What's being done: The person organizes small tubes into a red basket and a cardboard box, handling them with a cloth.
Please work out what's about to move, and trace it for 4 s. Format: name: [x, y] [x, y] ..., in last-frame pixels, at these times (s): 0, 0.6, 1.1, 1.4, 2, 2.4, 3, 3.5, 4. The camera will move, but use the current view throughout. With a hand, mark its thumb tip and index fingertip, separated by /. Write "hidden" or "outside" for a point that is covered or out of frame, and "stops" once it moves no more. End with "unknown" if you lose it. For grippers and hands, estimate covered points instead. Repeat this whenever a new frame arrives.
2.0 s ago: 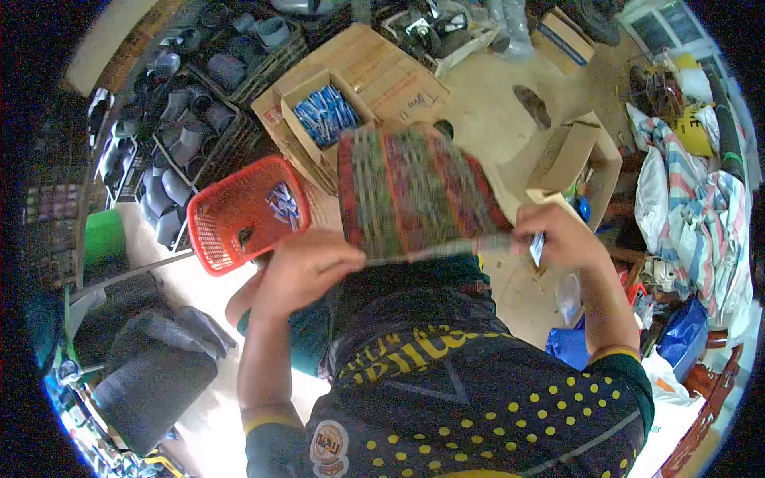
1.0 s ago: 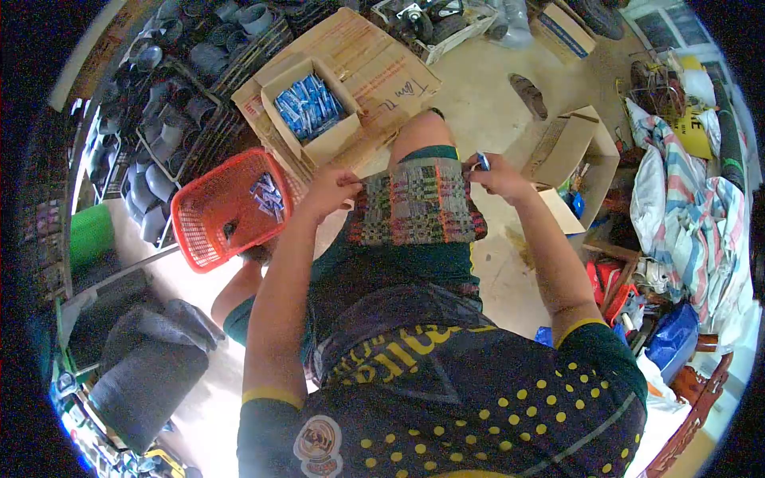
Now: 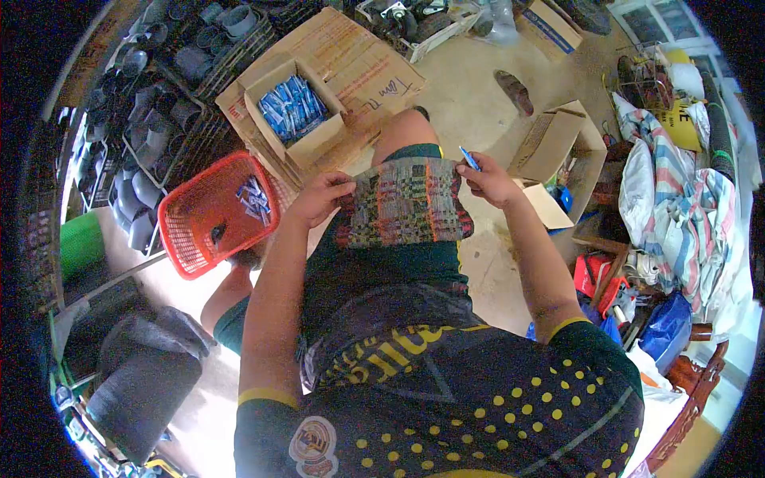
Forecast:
multicolored woven cloth: [404, 203] [402, 185] [399, 190] [402, 188] [399, 187] [400, 187] [418, 114] [412, 191] [412, 189]
small blue tube: [470, 159] [489, 141] [475, 146] [465, 156] [469, 146] [452, 148] [526, 114] [478, 247] [369, 139]
left hand: [353, 185]/[353, 183] [335, 157]/[335, 148] [333, 167]/[329, 161] [333, 169]/[330, 164] [328, 169]/[327, 161] [328, 172]/[327, 163] [318, 114]/[318, 103] [347, 223]/[350, 216] [365, 230]/[362, 227]
right hand: [460, 168]/[461, 172] [482, 159]/[489, 155] [463, 159]/[463, 154] [452, 168]/[455, 172] [456, 159]/[461, 157] [446, 162]/[450, 158] [507, 123]/[519, 122] [480, 257]/[484, 248] [373, 152]/[376, 140]

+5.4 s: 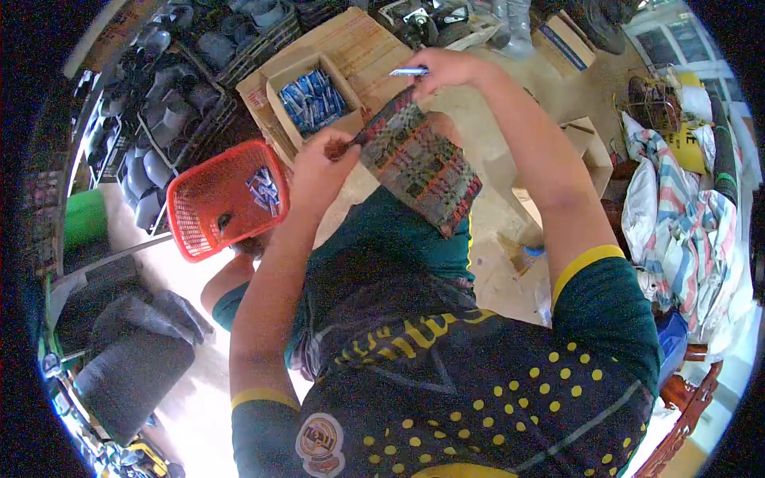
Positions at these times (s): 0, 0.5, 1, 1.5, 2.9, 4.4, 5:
multicolored woven cloth: [418, 161] [432, 170] [423, 176] [418, 183] [347, 229] [205, 252] [258, 242]
small blue tube: [410, 72] [482, 137] [469, 160] [457, 165] [283, 211] hidden hidden
left hand: [355, 150]/[348, 141] [431, 219]/[439, 206] [428, 234]/[435, 228] [400, 176]/[386, 164] [305, 214]/[355, 202] [191, 256]/[202, 228] [226, 242]/[254, 236]
right hand: [418, 98]/[416, 86] [476, 156]/[473, 146] [461, 178]/[458, 170] [450, 179]/[445, 177] [313, 230]/[289, 222] [242, 251]/[238, 247] [252, 209]/[243, 206]

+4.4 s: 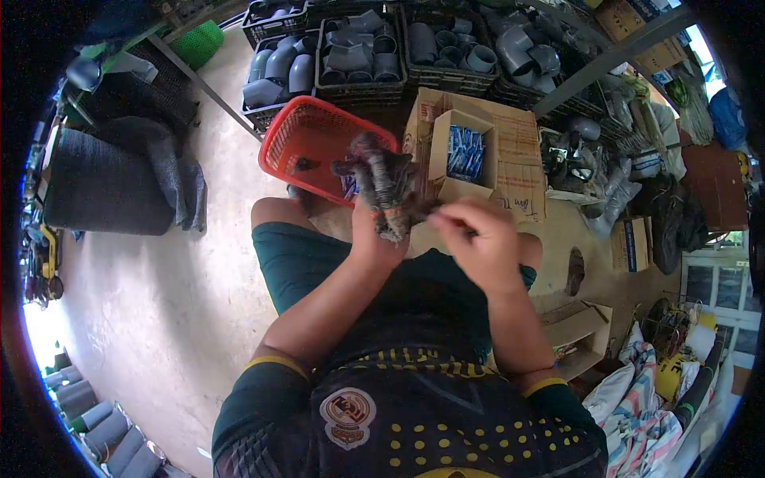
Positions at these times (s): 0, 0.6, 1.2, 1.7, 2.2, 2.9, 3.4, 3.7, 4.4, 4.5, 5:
multicolored woven cloth: [382, 185] [425, 221] [324, 203] [313, 183] [335, 175] [327, 176] [342, 171] [373, 165] [390, 171] [378, 182] [383, 228]
small blue tube: hidden hidden hidden hidden hidden [469, 130] [448, 130] [428, 131] [362, 139] [355, 143] [365, 139]
left hand: [369, 175]/[399, 168] [410, 198]/[425, 214] [309, 186]/[326, 187] [299, 173]/[324, 156] [318, 167]/[339, 153] [307, 175]/[325, 159] [309, 161]/[341, 151] [331, 156]/[364, 147] [358, 162]/[383, 157] [358, 165]/[377, 162] [382, 212]/[387, 204]
right hand: [440, 220]/[439, 214] [441, 197]/[438, 188] [420, 124]/[418, 126] [458, 154]/[462, 154] [459, 167]/[463, 163] [473, 137]/[477, 136] [360, 197]/[361, 192] [379, 198]/[386, 195] [402, 202]/[404, 195] [422, 197]/[424, 186] [397, 189]/[396, 178]

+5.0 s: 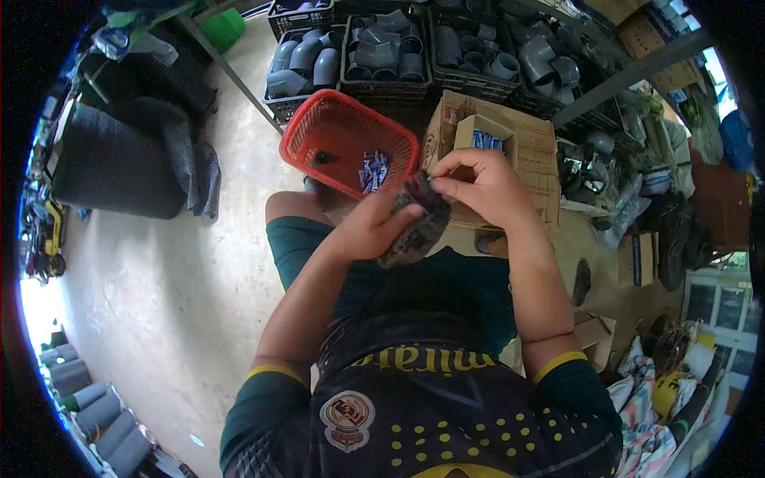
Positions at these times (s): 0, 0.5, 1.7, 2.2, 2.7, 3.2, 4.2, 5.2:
multicolored woven cloth: [418, 222] [316, 198] [375, 171] [366, 168] [371, 167] [411, 164] [416, 180] [436, 216]
small blue tube: hidden hidden hidden hidden [503, 149] [424, 180] hidden [454, 187]
left hand: [419, 206]/[423, 199] [296, 184]/[316, 176] [345, 159]/[372, 146] [330, 156]/[361, 138] [336, 157]/[368, 142] [395, 144]/[409, 145] [392, 162]/[417, 155] [441, 213]/[439, 190]
right hand: [435, 185]/[434, 174] [418, 139]/[420, 137] [479, 182]/[478, 174] [482, 182]/[483, 180] [505, 151]/[508, 147] [438, 187]/[475, 141] [437, 212]/[445, 193] [454, 199]/[453, 181]

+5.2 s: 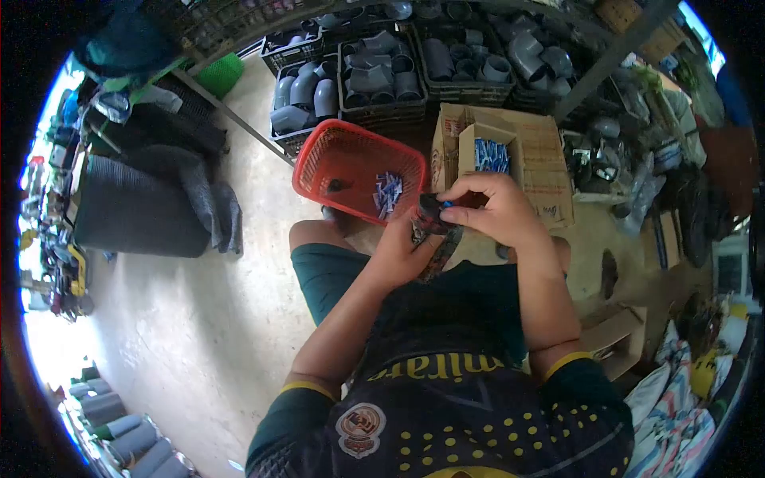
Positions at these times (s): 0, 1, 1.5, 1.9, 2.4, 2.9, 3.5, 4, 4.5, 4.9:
multicolored woven cloth: [434, 234] [380, 233] [390, 238] [397, 248] [372, 227] [376, 216] [373, 213] [368, 216] [415, 206] [408, 205]
small blue tube: [446, 204] [377, 203] [385, 194] [391, 188] [398, 181] [404, 165] hidden hidden hidden hidden
small blue tube: hidden hidden hidden hidden hidden hidden hidden hidden [459, 191] [433, 215]
left hand: [438, 230]/[435, 209] [379, 221]/[386, 206] [393, 232]/[401, 213] [399, 242]/[404, 228] [367, 212]/[371, 207] [360, 200]/[377, 198] [351, 194]/[376, 189] [342, 197]/[371, 187] [406, 205]/[411, 194] [409, 190]/[407, 179]
right hand: [446, 217]/[443, 199] [396, 223]/[393, 192] [411, 220]/[404, 200] [424, 238]/[409, 222] [415, 171]/[404, 164] [414, 149]/[413, 146] [489, 190]/[490, 190] [497, 174]/[496, 169] [474, 202]/[472, 188] [449, 236]/[451, 222]

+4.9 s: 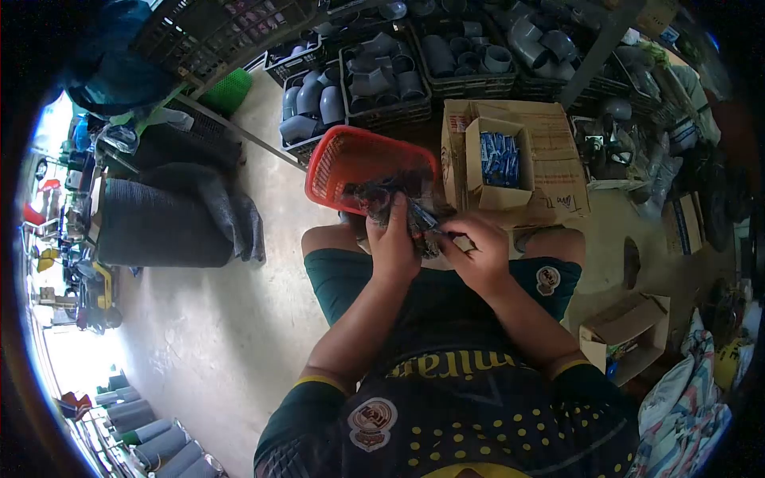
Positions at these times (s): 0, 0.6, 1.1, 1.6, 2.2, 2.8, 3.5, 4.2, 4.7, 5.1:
multicolored woven cloth: [399, 209] [410, 200] [418, 221] [434, 231] [362, 228] [352, 227] [367, 216] [357, 220] [363, 218] [398, 203]
small blue tube: [424, 217] [424, 191] [420, 195] [445, 209] [453, 162] hidden hidden hidden hidden hidden
small blue tube: hidden hidden hidden hidden hidden hidden hidden hidden [496, 160] [407, 193]
left hand: [398, 195]/[398, 184] [410, 206]/[413, 199] [430, 215]/[427, 207] [436, 244]/[431, 221] [361, 212]/[367, 211] [347, 212]/[354, 215] [358, 201]/[374, 205] [339, 206]/[362, 202] [328, 210]/[358, 190] [353, 202]/[389, 172]
right hand: [442, 237]/[443, 224] [432, 225]/[442, 219] [452, 209]/[451, 197] [451, 208]/[452, 207] [476, 149]/[471, 152] [467, 139]/[474, 134] [501, 183]/[503, 180] [509, 192]/[510, 191] [496, 169]/[497, 166] [422, 214]/[422, 194]

